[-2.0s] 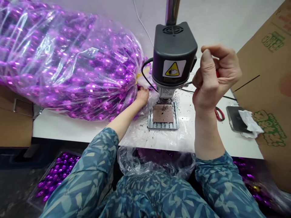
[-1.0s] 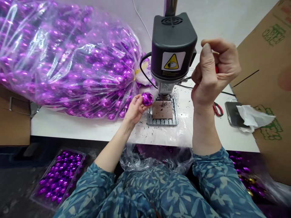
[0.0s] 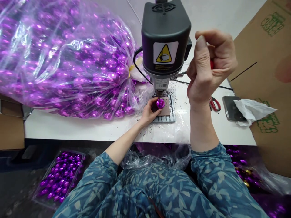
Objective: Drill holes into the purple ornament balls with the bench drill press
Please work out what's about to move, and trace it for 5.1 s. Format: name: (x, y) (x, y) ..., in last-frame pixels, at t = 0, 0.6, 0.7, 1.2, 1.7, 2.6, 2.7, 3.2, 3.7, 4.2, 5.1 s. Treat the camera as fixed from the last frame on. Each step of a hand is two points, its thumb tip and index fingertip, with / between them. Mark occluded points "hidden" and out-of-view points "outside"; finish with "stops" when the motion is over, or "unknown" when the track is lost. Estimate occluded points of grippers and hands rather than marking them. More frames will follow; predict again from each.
drill press feed lever with red knob: (196, 70) (193, 79) (192, 81) (191, 86) (189, 88) (193, 61) (193, 61) (194, 61) (193, 63) (195, 64) (191, 81)
purple ornament ball: hidden hidden hidden hidden hidden hidden hidden (143, 86) (153, 103) (157, 102) (160, 104)
left hand: (163, 109)/(158, 99) (163, 107)/(158, 100) (163, 107)/(158, 100) (163, 107)/(158, 100) (163, 107)/(158, 100) (144, 93)/(148, 90) (144, 86)/(147, 80) (145, 89)/(144, 82) (150, 101)/(151, 96) (159, 104)/(155, 99) (163, 108)/(159, 99)
right hand: (205, 38)/(191, 37) (201, 59)/(196, 54) (201, 65)/(196, 60) (198, 78)/(191, 71) (196, 81)/(193, 75) (198, 17)/(197, 19) (200, 16)/(198, 18) (201, 17)/(197, 20) (201, 22)/(196, 22) (200, 24)/(193, 24) (199, 65)/(194, 60)

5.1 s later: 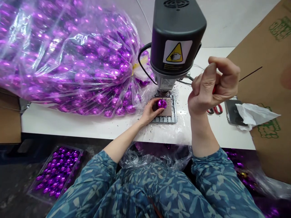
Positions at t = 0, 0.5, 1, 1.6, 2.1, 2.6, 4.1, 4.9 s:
drill press feed lever with red knob: (200, 84) (197, 90) (204, 75) (204, 68) (205, 68) (206, 70) (206, 72) (199, 85)
purple ornament ball: (162, 104) (162, 105) (161, 105) (153, 150) hidden hidden hidden hidden
left hand: (165, 108)/(161, 100) (165, 108)/(161, 100) (165, 109)/(160, 101) (149, 109)/(150, 107) unknown
right hand: (211, 68)/(205, 62) (203, 92)/(201, 82) (218, 51)/(217, 40) (217, 35)/(215, 27) (216, 38)/(215, 29) (218, 39)/(212, 34) (218, 41)/(208, 32) (209, 72)/(207, 62)

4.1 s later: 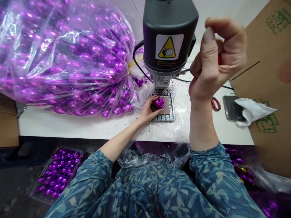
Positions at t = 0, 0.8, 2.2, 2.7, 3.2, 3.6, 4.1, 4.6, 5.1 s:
drill press feed lever with red knob: (201, 67) (195, 81) (199, 62) (200, 60) (202, 60) (201, 60) stops
purple ornament ball: (159, 103) (160, 103) (154, 152) hidden hidden hidden hidden hidden hidden
purple ornament ball: hidden hidden hidden hidden hidden (143, 95) (153, 100) (158, 100) (160, 102)
left hand: (163, 109)/(158, 98) (163, 107)/(158, 98) (160, 157)/(158, 145) (144, 84)/(146, 81) (148, 83)/(148, 80) (136, 87)/(142, 88) (153, 101)/(150, 95) (159, 104)/(156, 95) (163, 108)/(158, 97)
right hand: (211, 33)/(202, 25) (204, 66)/(202, 56) (207, 17)/(205, 13) (208, 21)/(205, 14) (210, 23)/(202, 16) (208, 20)/(207, 14) (206, 19)/(202, 13) (207, 20)/(205, 14) (206, 21)/(202, 19)

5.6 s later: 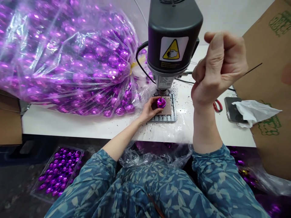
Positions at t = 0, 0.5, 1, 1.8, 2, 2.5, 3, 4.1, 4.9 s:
drill press feed lever with red knob: (203, 71) (199, 81) (196, 88) (203, 62) (202, 62) (204, 60) (204, 60) (205, 64) (198, 84)
purple ornament ball: (161, 103) (161, 103) (161, 103) (161, 142) (155, 156) hidden hidden hidden hidden
left hand: (164, 109)/(160, 98) (164, 109)/(160, 98) (164, 109)/(160, 98) (163, 149)/(164, 138) (158, 158)/(162, 150) (152, 79)/(151, 80) unknown
right hand: (221, 38)/(202, 37) (213, 66)/(198, 63) (204, 87)/(195, 79) (220, 12)/(203, 25) (220, 10)/(203, 24) (228, 12)/(202, 25) (222, 14)/(203, 25) (229, 15)/(201, 23) (210, 73)/(196, 69)

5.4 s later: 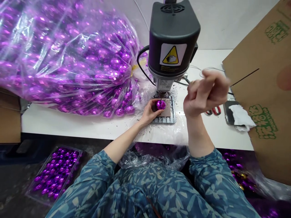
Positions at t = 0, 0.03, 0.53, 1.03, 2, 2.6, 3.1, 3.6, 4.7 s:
drill press feed lever with red knob: (196, 90) (197, 84) (200, 66) (200, 67) hidden (202, 70) (201, 70) (201, 76) (192, 93)
purple ornament ball: hidden hidden hidden hidden (137, 88) (154, 104) (159, 104) stops
left hand: (164, 110)/(159, 101) (164, 110)/(158, 101) (156, 167)/(161, 156) (139, 93)/(146, 91) (142, 88)/(141, 81) (156, 100)/(154, 100) (161, 107)/(158, 100) stops
right hand: (209, 75)/(196, 72) (214, 63)/(199, 62) (214, 21)/(202, 30) (217, 16)/(201, 30) unknown

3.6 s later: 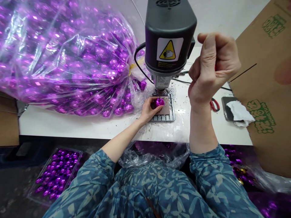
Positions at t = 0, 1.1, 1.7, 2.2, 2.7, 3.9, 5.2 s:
drill press feed lever with red knob: (199, 71) (190, 89) (198, 67) (199, 66) (199, 68) (197, 78) (198, 67)
purple ornament ball: (160, 102) (160, 102) (156, 149) hidden hidden hidden hidden
purple ornament ball: (143, 85) (143, 85) (143, 85) (147, 93) (151, 100) (159, 103) (160, 121)
left hand: (163, 106)/(158, 99) (162, 106)/(158, 99) (163, 138)/(161, 130) (146, 87)/(148, 83) (149, 96)/(148, 98) (164, 108)/(158, 99) (164, 128)/(159, 119)
right hand: (220, 37)/(194, 38) (196, 91)/(189, 82) (218, 27)/(197, 33) (215, 29)/(198, 34) (213, 33)/(197, 34) (209, 55)/(197, 52) (214, 25)/(198, 28)

